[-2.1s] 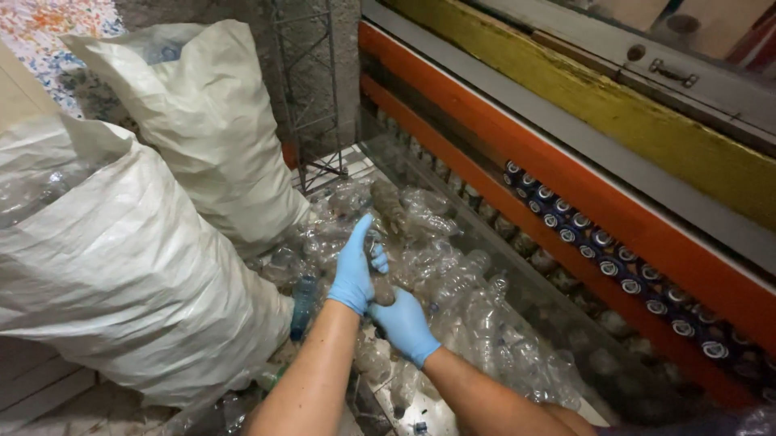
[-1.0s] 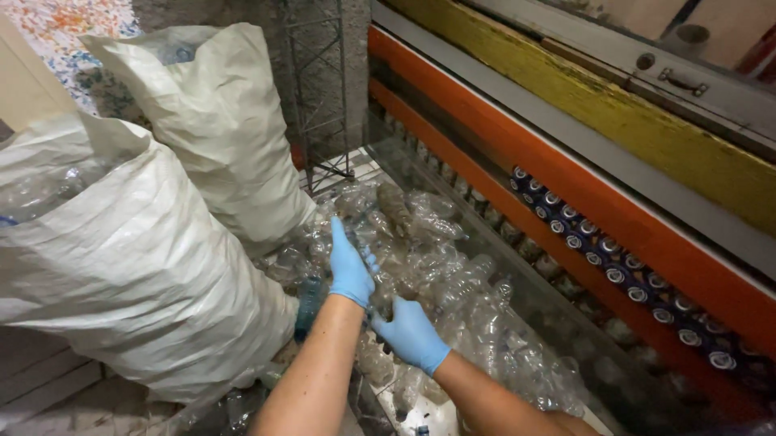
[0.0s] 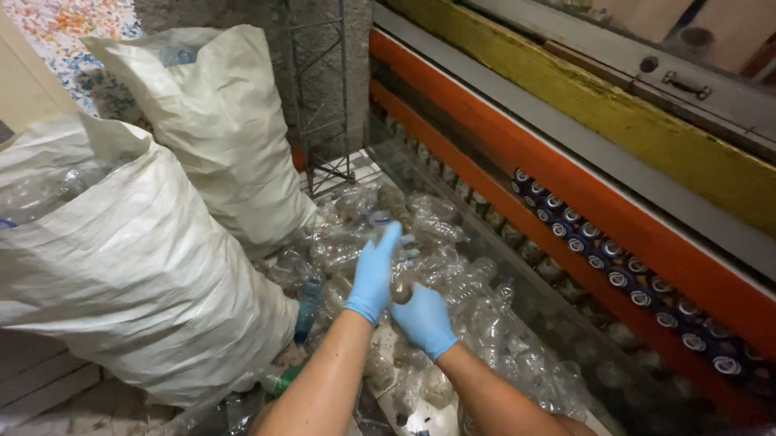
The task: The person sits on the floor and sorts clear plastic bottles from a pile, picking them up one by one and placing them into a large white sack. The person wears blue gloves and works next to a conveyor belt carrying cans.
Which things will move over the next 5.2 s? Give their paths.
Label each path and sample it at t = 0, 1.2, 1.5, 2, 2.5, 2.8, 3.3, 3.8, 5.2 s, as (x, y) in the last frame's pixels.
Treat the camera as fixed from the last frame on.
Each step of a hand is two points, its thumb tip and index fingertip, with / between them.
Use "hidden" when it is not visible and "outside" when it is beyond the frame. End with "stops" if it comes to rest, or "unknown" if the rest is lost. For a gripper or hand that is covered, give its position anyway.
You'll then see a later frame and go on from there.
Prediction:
small crumpled clear plastic bottle: (395, 260) (405, 256) (409, 254) (413, 255) (395, 247) (398, 248) (398, 255) (427, 282) (440, 261)
left hand: (408, 222)/(394, 229) (413, 227)/(429, 246) (439, 245)/(435, 243) (443, 250)/(441, 248) (417, 224)/(420, 228) (419, 229)/(418, 229) (420, 251)/(418, 231) (445, 283)/(449, 251) (443, 268)/(432, 250)
right hand: (387, 301)/(403, 299) (392, 281)/(392, 292) (390, 262)/(393, 273) (404, 264)/(400, 282) (387, 285)/(392, 285) (395, 276)/(395, 279) (409, 269)/(404, 274) (414, 284)/(407, 284) (455, 256)/(447, 250)

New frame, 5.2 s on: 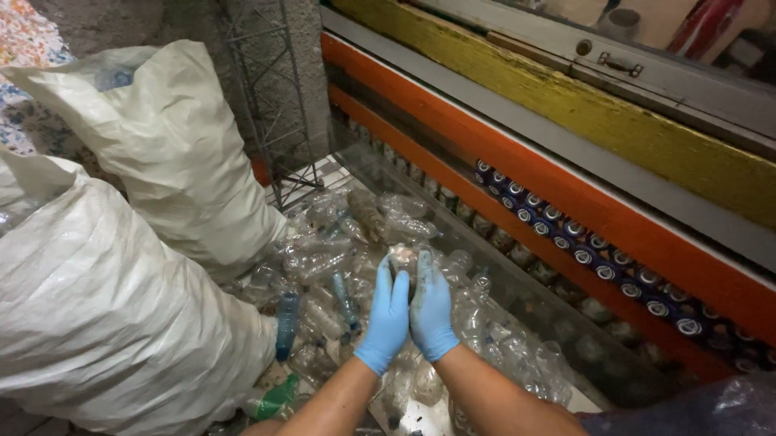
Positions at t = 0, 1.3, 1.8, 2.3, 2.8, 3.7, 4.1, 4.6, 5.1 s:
small crumpled clear plastic bottle: (403, 264) (415, 266) (417, 264) (421, 267) (411, 262) (390, 268) (389, 267) (383, 262) (394, 258)
left hand: (405, 271)/(394, 254) (419, 279)/(409, 250) (425, 285)/(406, 243) (426, 286)/(413, 255) (413, 282)/(402, 256) (387, 251)/(390, 249) (380, 252)/(387, 247) (389, 260)/(388, 251) (396, 252)/(393, 248)
right hand: (416, 258)/(409, 252) (425, 226)/(417, 237) (432, 240)/(420, 251) (436, 240)/(420, 246) (424, 238)/(415, 260) (397, 255)/(399, 254) (383, 257)/(386, 262) (391, 252)/(384, 262) (401, 248)/(395, 250)

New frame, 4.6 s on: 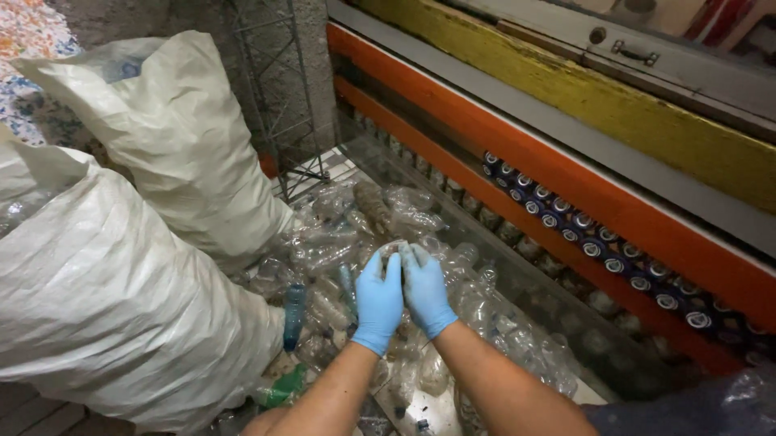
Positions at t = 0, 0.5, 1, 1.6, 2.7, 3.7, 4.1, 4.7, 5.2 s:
small crumpled clear plastic bottle: (392, 254) (402, 251) (393, 244) (407, 243) (378, 229) (220, 427) outside hidden hidden
clear plastic bag with green-patched contents: (255, 406) (255, 406) (255, 406) (255, 406) (255, 406) (255, 406) (255, 406) outside outside
left hand: (398, 253)/(397, 244) (405, 245)/(401, 241) (397, 239)/(397, 234) (411, 252)/(408, 249) (381, 226)/(368, 227) (214, 405)/(220, 404) outside outside outside
right hand: (399, 245)/(392, 255) (410, 241)/(403, 243) (397, 245)/(392, 246) (415, 241)/(414, 259) (408, 242)/(402, 238) (429, 287)/(425, 282) (403, 290)/(403, 292) (394, 302)/(393, 300) (389, 304)/(390, 304)

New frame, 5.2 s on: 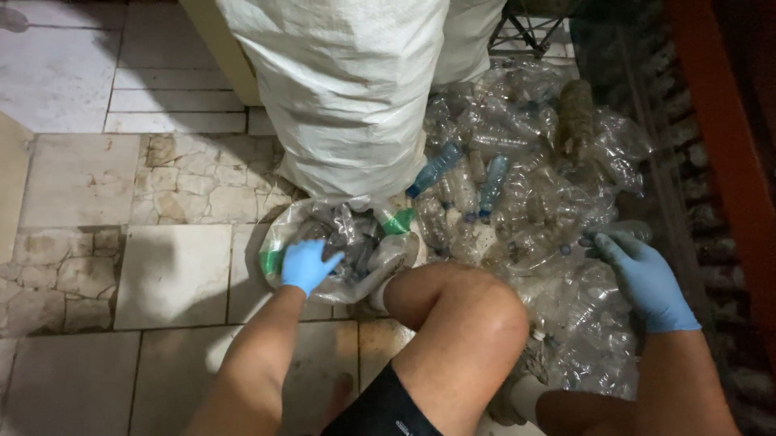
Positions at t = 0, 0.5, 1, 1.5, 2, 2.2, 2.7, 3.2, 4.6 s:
clear plastic bag with green-patched contents: (338, 249) (334, 247) (335, 249) (332, 251) (345, 249) (343, 247) (332, 252) (325, 254) (341, 225)
large clear bottle with blue neck: (470, 240) (470, 240) (470, 240) (470, 240) (470, 240) (470, 240) (470, 240) (470, 240) (455, 248)
left hand: (342, 254)/(321, 251) (325, 219)/(316, 215) (300, 249)/(298, 252) (318, 251)/(305, 230) (393, 191)/(381, 191) (369, 205)/(358, 199) (364, 249)/(338, 215) (375, 239)/(355, 225) (458, 272)/(453, 269)
right hand: (598, 236)/(586, 234) (595, 233)/(585, 230) (590, 222)/(579, 221) (648, 240)/(632, 225) (755, 259)/(728, 248) (740, 265)/(721, 257) (691, 258)/(672, 252) (668, 245)/(653, 245) (659, 259)/(657, 253)

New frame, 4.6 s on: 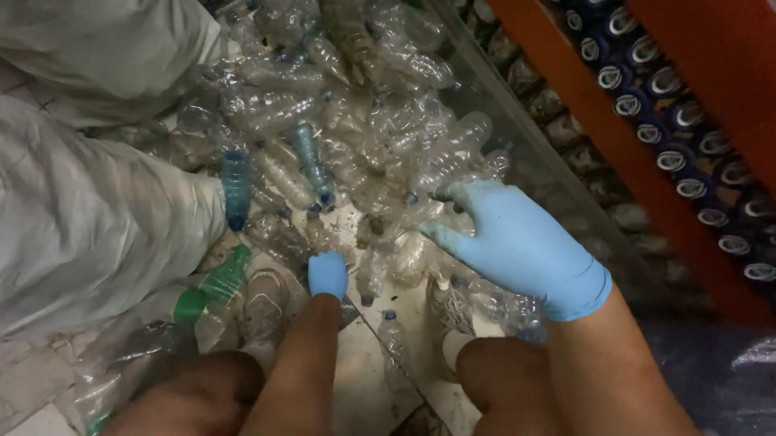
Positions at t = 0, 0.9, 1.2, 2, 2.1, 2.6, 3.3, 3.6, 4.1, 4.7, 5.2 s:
large clear bottle with blue neck: (332, 237) (352, 160) (368, 186) (336, 213) (335, 208) (314, 221) (309, 215) (334, 191) (323, 195) (325, 197) (296, 200)
left hand: (343, 267)/(336, 267) (350, 200)/(347, 174) (364, 240)/(367, 219) (343, 164)/(317, 154) (335, 156)/(318, 148) (328, 155)/(307, 146) (280, 122)/(261, 130) (321, 140)/(327, 115) (314, 131)/(297, 132) (311, 115)/(278, 104) (289, 115)/(268, 109)
right hand: (434, 232)/(443, 209) (407, 195)/(399, 179) (391, 179)/(374, 184) (318, 287)/(368, 179) (304, 292)/(366, 184) (303, 298)/(336, 227) (309, 275)/(316, 220) (331, 248)/(347, 202) (314, 256)/(319, 222) (328, 283)/(331, 277) (292, 281)/(317, 248)

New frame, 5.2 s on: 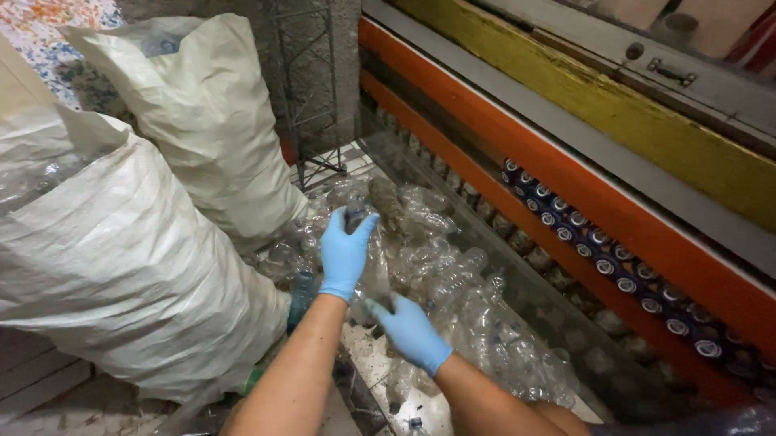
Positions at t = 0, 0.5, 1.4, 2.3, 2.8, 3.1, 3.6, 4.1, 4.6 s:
large clear bottle with blue neck: (369, 260) (412, 223) (403, 217) (420, 214) (419, 212) (418, 210) (417, 216) (396, 226) (377, 232)
left hand: (375, 214)/(363, 215) (410, 246)/(407, 247) (393, 241)/(394, 242) (411, 239)/(408, 234) (411, 240)/(412, 240) (412, 242)/(414, 245) (410, 253)/(410, 263) (408, 229)/(385, 235) (398, 286)/(383, 235)
right hand: (365, 299)/(375, 296) (419, 243)/(411, 273) (404, 259)/(416, 236) (416, 252)/(423, 249) (413, 248)/(414, 251) (432, 236)/(427, 241) (416, 245)/(415, 257) (396, 236)/(402, 271) (390, 275)/(396, 310)

